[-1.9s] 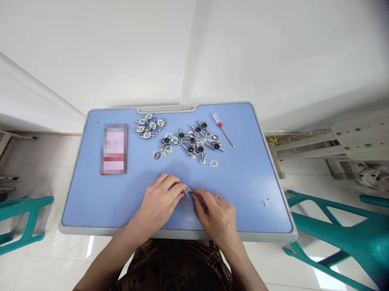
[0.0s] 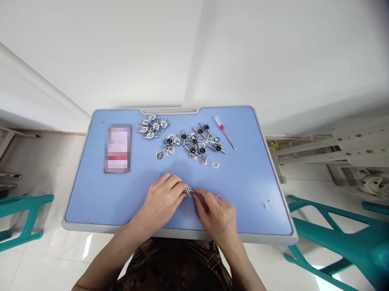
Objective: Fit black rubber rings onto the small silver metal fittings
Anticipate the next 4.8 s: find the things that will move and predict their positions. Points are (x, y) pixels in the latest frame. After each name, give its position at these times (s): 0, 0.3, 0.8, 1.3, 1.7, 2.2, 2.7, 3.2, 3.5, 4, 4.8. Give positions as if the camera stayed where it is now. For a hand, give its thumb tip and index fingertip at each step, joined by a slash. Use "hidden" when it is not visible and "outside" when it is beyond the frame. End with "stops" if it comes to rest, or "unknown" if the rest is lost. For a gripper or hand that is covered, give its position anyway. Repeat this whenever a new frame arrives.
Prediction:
small purple-handled screwdriver: (203, 201) (211, 204) (214, 208) (199, 201) (199, 198) hidden hidden hidden hidden (190, 154) hidden
right hand: (197, 194)/(194, 193) (202, 197)/(201, 193) (206, 201)/(202, 193) (203, 202)/(196, 191) (202, 203)/(196, 193) (247, 171)/(235, 173) (179, 153)/(174, 156) (173, 152)/(170, 155) (182, 147)/(174, 143) (187, 138)/(179, 129) (185, 136)/(179, 133)

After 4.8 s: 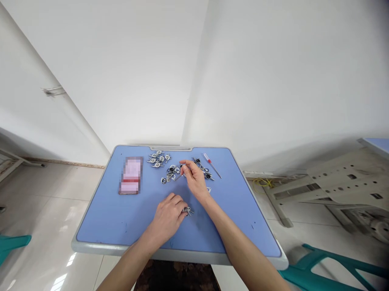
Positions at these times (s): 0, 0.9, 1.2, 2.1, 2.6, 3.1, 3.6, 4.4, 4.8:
small purple-handled screwdriver: hidden hidden hidden hidden hidden hidden hidden (206, 212) (203, 220)
right hand: (184, 165)/(180, 163) (182, 168)/(178, 165) (187, 166)/(186, 158) (187, 177)/(185, 178) (190, 197)/(187, 200) (192, 207)/(188, 210) (195, 210)/(189, 210) (201, 210)/(194, 204) (200, 215)/(190, 208)

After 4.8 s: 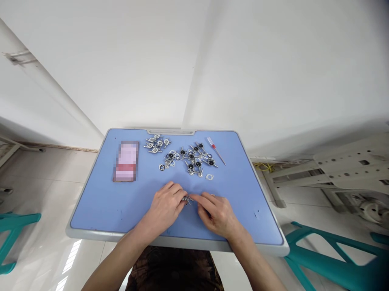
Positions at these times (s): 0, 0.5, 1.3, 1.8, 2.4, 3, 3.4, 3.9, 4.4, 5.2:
small purple-handled screwdriver: (204, 209) (211, 190) (205, 193) (202, 195) stops
right hand: (201, 203)/(190, 196) (214, 192)/(213, 188) (208, 193)/(200, 191) (204, 194)/(197, 189) (198, 194)/(194, 185) (200, 194)/(193, 182) (196, 196)/(195, 188) (198, 196)/(194, 186) (201, 196)/(194, 185) (200, 196)/(194, 183)

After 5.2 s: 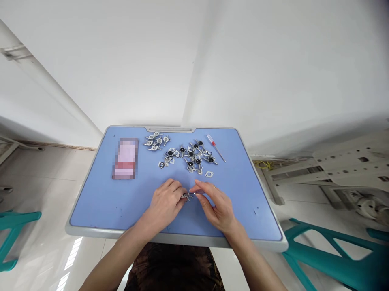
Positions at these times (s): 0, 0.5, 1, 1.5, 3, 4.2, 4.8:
small silver metal fitting with pins: (185, 195) (185, 195) (184, 195) (187, 198) (190, 200) (174, 184) (174, 184)
small purple-handled screwdriver: (199, 192) (201, 192) (211, 186) (201, 184) (205, 191) hidden hidden
left hand: (184, 196)/(187, 194) (184, 196)/(187, 195) (185, 198)/(181, 195) (184, 208)/(184, 209) (187, 197)/(189, 200) (174, 186)/(176, 185) (173, 186)/(176, 184)
right hand: (199, 193)/(194, 180) (200, 192)/(199, 181) (209, 184)/(212, 172) (200, 185)/(199, 177) (202, 194)/(199, 185) (177, 165)/(172, 163) (179, 165)/(175, 165)

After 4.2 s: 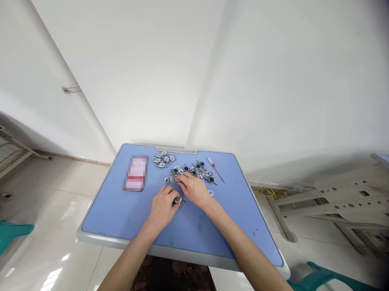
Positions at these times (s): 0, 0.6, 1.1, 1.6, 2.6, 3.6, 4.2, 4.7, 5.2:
small purple-handled screwdriver: hidden hidden hidden (193, 198) (188, 204) (186, 205) (184, 207) (183, 209) (190, 202)
right hand: (181, 181)/(176, 179) (183, 181)/(179, 182) (192, 196)/(184, 198) (193, 198)/(186, 194) (191, 201)/(181, 195) (190, 201)/(179, 189) (188, 204)/(176, 191) (187, 204)/(176, 191) (187, 203)/(183, 197)

